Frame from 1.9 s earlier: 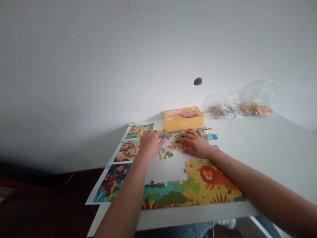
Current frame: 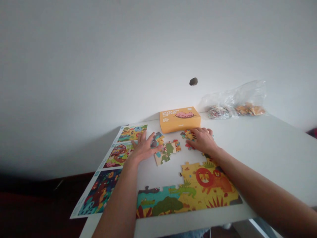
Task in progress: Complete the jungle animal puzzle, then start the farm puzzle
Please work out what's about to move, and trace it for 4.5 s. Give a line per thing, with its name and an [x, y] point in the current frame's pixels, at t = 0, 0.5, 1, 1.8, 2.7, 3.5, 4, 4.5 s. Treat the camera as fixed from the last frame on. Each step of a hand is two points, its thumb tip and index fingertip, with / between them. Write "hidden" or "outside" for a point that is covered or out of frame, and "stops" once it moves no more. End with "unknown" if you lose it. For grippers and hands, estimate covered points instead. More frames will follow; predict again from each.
yellow puzzle piece with zebra legs: hidden hidden hidden [182, 143] [177, 173] stops
left hand: [161, 146]/[155, 134] [166, 154]/[166, 137] [168, 152]/[171, 140] [161, 157]/[166, 153] [174, 182]/[178, 185] [175, 183]/[179, 188] stops
right hand: [187, 139]/[189, 131] [190, 139]/[190, 133] [184, 145]/[184, 140] [186, 142]/[185, 142] [178, 167]/[175, 171] [178, 168]/[175, 172] [177, 169]/[175, 172] [178, 169]/[174, 166]

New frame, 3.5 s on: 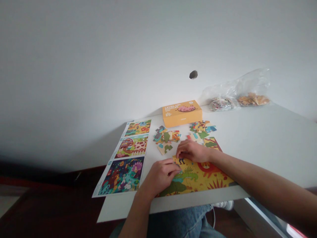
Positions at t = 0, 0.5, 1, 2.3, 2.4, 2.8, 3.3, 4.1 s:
left hand: [178, 169]/[182, 173] [179, 169]/[182, 173] [179, 170]/[183, 173] [174, 177]/[167, 180] [174, 178]/[168, 181] [169, 175]/[167, 177] [170, 175]/[168, 177] [163, 153]/[161, 142]
right hand: [180, 156]/[178, 160] [179, 157]/[178, 160] [181, 158]/[176, 155] [183, 177]/[176, 169] [185, 176]/[177, 168] [188, 175]/[179, 168] [191, 175]/[180, 168] [189, 170]/[181, 167]

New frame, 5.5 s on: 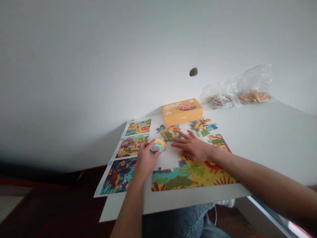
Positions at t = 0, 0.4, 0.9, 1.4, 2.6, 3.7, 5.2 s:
yellow and blue puzzle piece with hippo rear: [158, 145] [167, 152] [171, 159] [171, 159] [172, 161] [174, 161] [176, 160]
left hand: [158, 150]/[156, 141] [162, 153]/[161, 153] [169, 160]/[169, 151] [170, 161]/[169, 152] [172, 163]/[171, 154] [174, 164]/[175, 164] [175, 167]/[176, 164]
right hand: [181, 153]/[171, 145] [180, 151]/[176, 150] [178, 155]/[179, 155] [179, 155]/[179, 155] [179, 157]/[175, 154] [184, 164]/[185, 163] [199, 163]/[189, 162]

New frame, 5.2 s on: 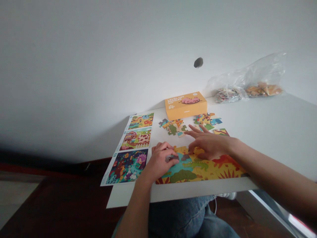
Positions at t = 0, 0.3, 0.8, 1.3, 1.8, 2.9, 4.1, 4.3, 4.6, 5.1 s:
yellow and blue puzzle piece with hippo head: [163, 123] [163, 123] [163, 123] [163, 123] [161, 137] [171, 150] [168, 156] [168, 156] [168, 155] [165, 158]
left hand: [178, 160]/[178, 157] [180, 171]/[179, 158] [184, 179]/[183, 158] [166, 140]/[166, 130] [158, 139]/[163, 133] [168, 146]/[165, 147] [170, 156]/[165, 150] [173, 158]/[167, 148] [171, 156]/[168, 148] [185, 166]/[185, 150]
right hand: [201, 157]/[191, 156] [201, 156]/[192, 156] [190, 148]/[184, 142] [184, 146]/[180, 139] [185, 145]/[181, 140] [181, 150]/[171, 141] [185, 159]/[177, 156] [185, 159]/[176, 157] [185, 158]/[176, 154] [190, 151]/[189, 152]

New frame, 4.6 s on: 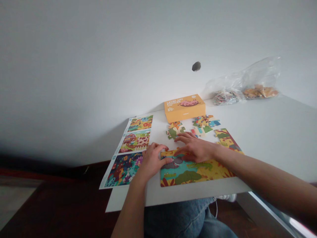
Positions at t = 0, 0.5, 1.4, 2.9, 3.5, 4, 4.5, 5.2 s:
partly assembled jungle puzzle: [201, 165] [201, 165] [202, 163] [193, 172] [193, 176] stops
yellow and blue puzzle piece with hippo head: [167, 157] [165, 160] [156, 168] stops
cream puzzle piece with teal stripe and pink patch: [197, 132] [198, 131] [199, 130] [197, 129] [197, 129] [197, 128] [193, 131] [179, 143]
left hand: [171, 158]/[168, 150] [184, 168]/[184, 152] [201, 184]/[199, 159] [199, 198]/[196, 159] [197, 203]/[197, 161] [195, 202]/[198, 162] [193, 203]/[198, 163] [189, 164]/[184, 148]
right hand: [184, 160]/[175, 156] [189, 153]/[188, 154] [198, 134]/[193, 130] [201, 123]/[198, 120] [198, 128]/[194, 124] [197, 133]/[191, 126] [191, 134]/[188, 131] [188, 139]/[185, 140]

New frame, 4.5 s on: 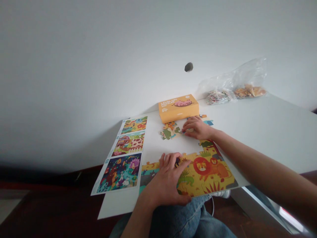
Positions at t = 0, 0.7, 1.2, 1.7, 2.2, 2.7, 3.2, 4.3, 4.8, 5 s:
cream puzzle piece with teal stripe and pink patch: [187, 131] [173, 144] [173, 144] [173, 146] [174, 146] [173, 144] [171, 140] [157, 147] stops
left hand: [188, 203]/[192, 162] [183, 164]/[178, 148] [179, 160]/[179, 157] [171, 156]/[172, 150] [170, 157]/[171, 148] [165, 152]/[168, 145] [139, 146]/[140, 143] [151, 149]/[151, 145] [158, 153]/[162, 151] [156, 154]/[161, 148]
right hand: [186, 134]/[182, 131] [181, 139]/[179, 140] [180, 138]/[181, 137] [180, 144]/[177, 139] [180, 152]/[178, 140] [177, 144]/[177, 138] [176, 140]/[177, 134] [179, 141]/[175, 130] [182, 135]/[180, 129] [180, 131]/[183, 132]

